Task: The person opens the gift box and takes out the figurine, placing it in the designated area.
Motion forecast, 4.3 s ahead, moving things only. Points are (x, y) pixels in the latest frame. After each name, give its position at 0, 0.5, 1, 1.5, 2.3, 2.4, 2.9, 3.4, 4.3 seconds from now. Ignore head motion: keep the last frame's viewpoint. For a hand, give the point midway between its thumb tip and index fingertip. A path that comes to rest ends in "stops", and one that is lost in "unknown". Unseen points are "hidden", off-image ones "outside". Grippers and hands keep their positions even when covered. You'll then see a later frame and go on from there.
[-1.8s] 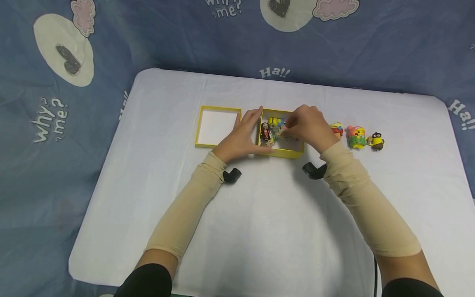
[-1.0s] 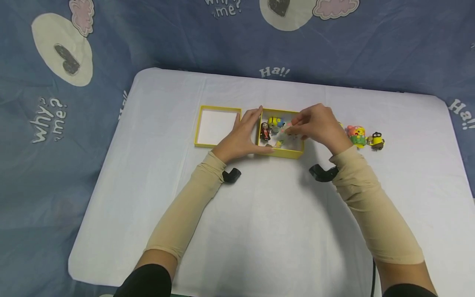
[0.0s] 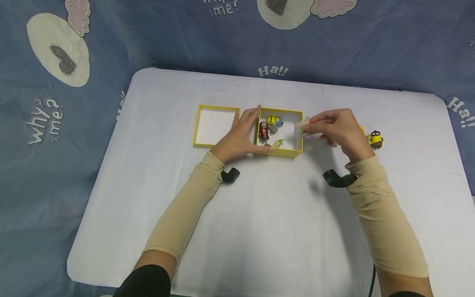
pale cream cat-like figurine: (302, 127) (310, 128) (325, 127) (342, 127) (369, 130) (372, 130) (385, 130) (394, 134) (392, 141)
right hand: (297, 126) (306, 126) (320, 126) (338, 126) (364, 127) (367, 128) (380, 128) (387, 132) (384, 138)

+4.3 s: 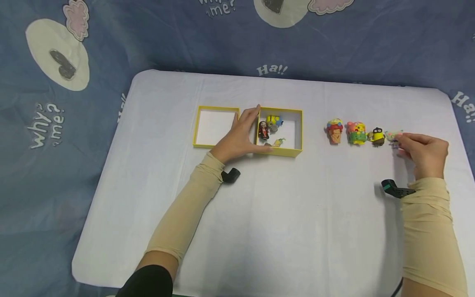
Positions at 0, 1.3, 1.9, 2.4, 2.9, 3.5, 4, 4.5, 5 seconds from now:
right hand: (387, 135) (388, 135) (388, 135) (395, 133) (397, 124) (369, 115) (340, 118) (312, 129) (289, 137)

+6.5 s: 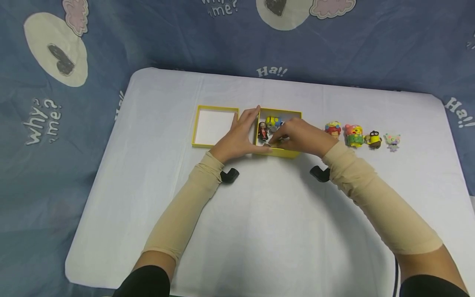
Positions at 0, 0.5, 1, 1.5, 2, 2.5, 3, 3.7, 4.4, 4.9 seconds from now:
gray-haired figurine in green outfit: hidden hidden hidden hidden (271, 140) (272, 135) (276, 133) (287, 128) (299, 131) (308, 137)
right hand: (266, 147) (263, 147) (261, 147) (264, 146) (266, 144) (269, 139) (270, 136) (281, 128) (292, 130) (302, 136)

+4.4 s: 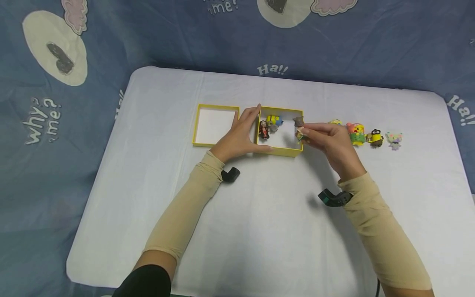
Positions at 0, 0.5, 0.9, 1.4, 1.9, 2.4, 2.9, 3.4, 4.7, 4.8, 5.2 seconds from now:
gray-haired figurine in green outfit: (300, 130) (309, 136) (317, 140) (329, 150) (334, 158) stops
right hand: (293, 129) (303, 135) (311, 140) (321, 147) (327, 155) (328, 160) (328, 161) (329, 161) (329, 161) (330, 160) (330, 153)

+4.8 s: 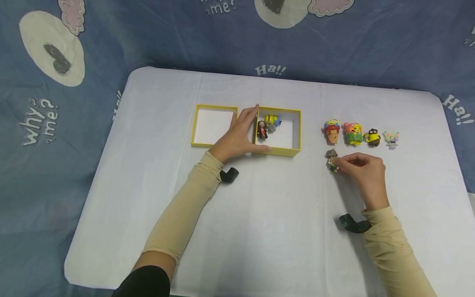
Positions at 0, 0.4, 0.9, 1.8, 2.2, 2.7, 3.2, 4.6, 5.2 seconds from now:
right hand: (328, 160) (328, 152) (317, 143) (278, 133) (268, 131) (260, 132) (258, 131) (255, 135) (255, 135)

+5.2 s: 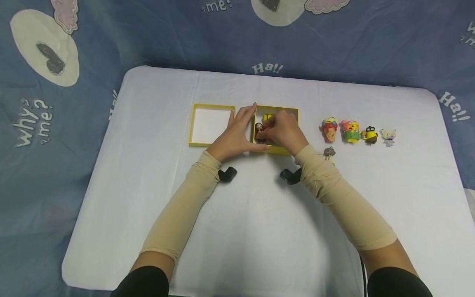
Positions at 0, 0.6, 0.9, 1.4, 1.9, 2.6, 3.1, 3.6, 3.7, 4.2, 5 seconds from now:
long black-haired girl figurine: (259, 132) (260, 131) (261, 131) (266, 127) (278, 126) (295, 126) (309, 129) (323, 134) (325, 136) (337, 144) (344, 152)
right hand: (253, 134) (254, 132) (255, 131) (261, 129) (272, 128) (288, 127) (301, 130) (317, 135) (320, 136) (332, 143) (339, 153)

